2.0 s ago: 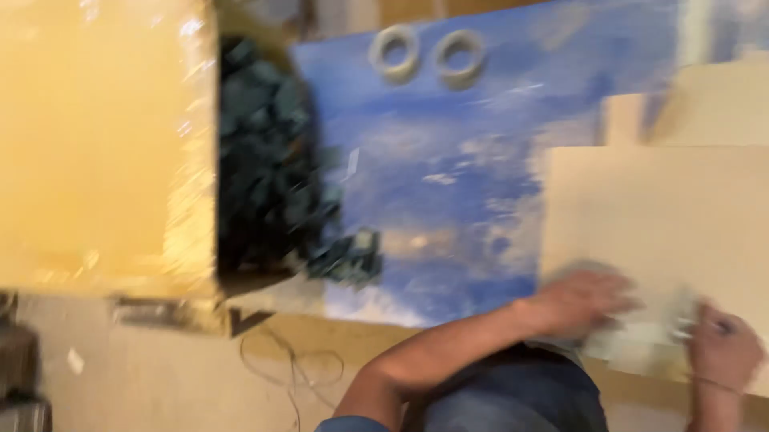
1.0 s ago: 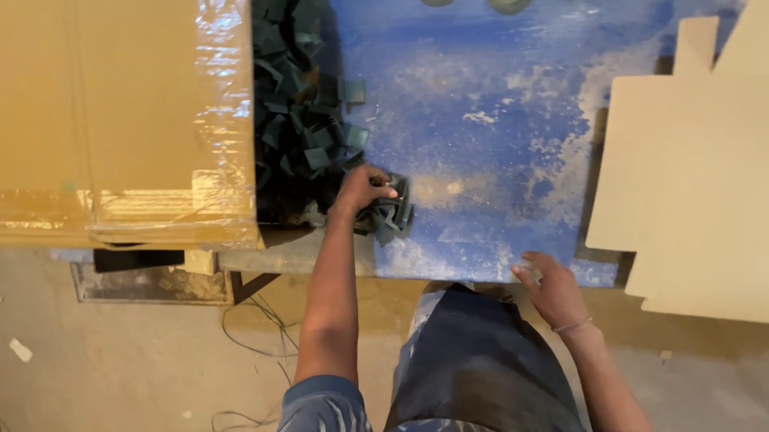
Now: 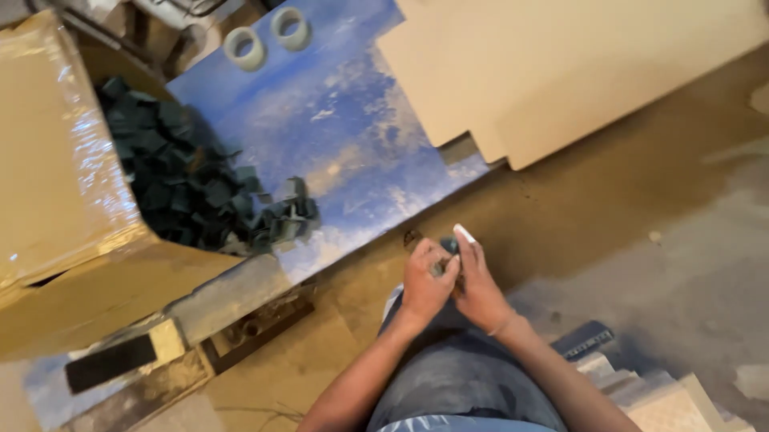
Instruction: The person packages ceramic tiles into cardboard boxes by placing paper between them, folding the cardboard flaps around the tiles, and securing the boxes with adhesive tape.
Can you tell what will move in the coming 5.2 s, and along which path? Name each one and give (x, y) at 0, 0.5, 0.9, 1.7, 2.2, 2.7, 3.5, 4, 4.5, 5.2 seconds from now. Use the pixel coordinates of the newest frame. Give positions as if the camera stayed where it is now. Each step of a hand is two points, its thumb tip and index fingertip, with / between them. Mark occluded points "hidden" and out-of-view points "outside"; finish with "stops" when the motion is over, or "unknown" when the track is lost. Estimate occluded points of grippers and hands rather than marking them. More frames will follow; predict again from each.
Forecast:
dark green plastic corner protector: (440, 264) (457, 300) (436, 266) (466, 247) (503, 230) (462, 173) (458, 171) (446, 184) (446, 186) (471, 145)
dark green plastic corner protector: (449, 246) (467, 296) (446, 262) (481, 259) (553, 282) (602, 246) (746, 10) (702, 24) (712, 38) (713, 15)
left hand: (453, 259)/(448, 257) (453, 268)/(474, 270) (433, 240)/(454, 251) (465, 235)/(465, 250) (506, 221)/(502, 227) (464, 161)/(462, 162) (454, 158)/(446, 167) (442, 178)/(440, 178) (445, 181)/(437, 183) (469, 138)/(424, 164)
right hand: (449, 277)/(459, 229) (463, 289)/(467, 287) (446, 259)/(450, 253) (487, 260)/(487, 247) (549, 284)/(541, 280) (599, 247)/(584, 248) (731, 14)/(732, 10) (703, 24)/(699, 22) (712, 37)/(709, 36) (716, 13)/(738, 12)

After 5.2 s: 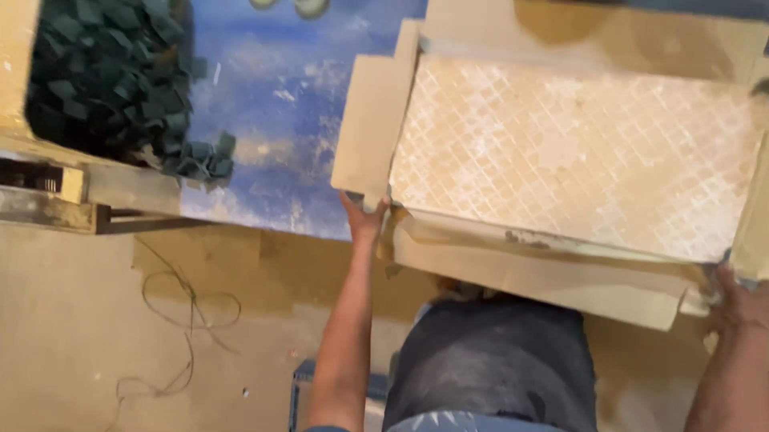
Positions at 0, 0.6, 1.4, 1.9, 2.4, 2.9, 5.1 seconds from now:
left hand: (387, 197)/(340, 187) (392, 213)/(385, 201) (395, 210)/(337, 196) (404, 217)/(390, 194) (388, 227)/(406, 190) (395, 222)/(400, 188) (488, 206)/(448, 200)
right hand: (717, 265)/(743, 280) (726, 267)/(750, 269) (712, 270)/(728, 270) (710, 273)/(720, 258) (685, 291)/(722, 243) (683, 282)/(720, 242) unknown

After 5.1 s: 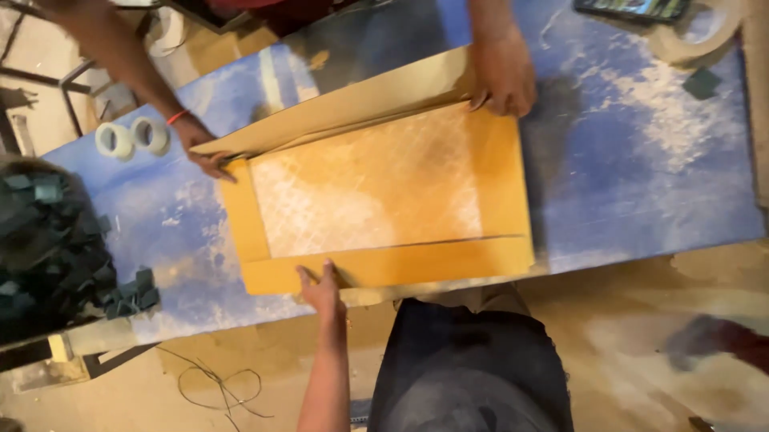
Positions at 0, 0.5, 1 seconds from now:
die-cut cardboard box: (375, 186) (377, 213) (358, 226)
left hand: (326, 261)/(298, 267) (330, 287)/(309, 265) (327, 290)/(312, 263)

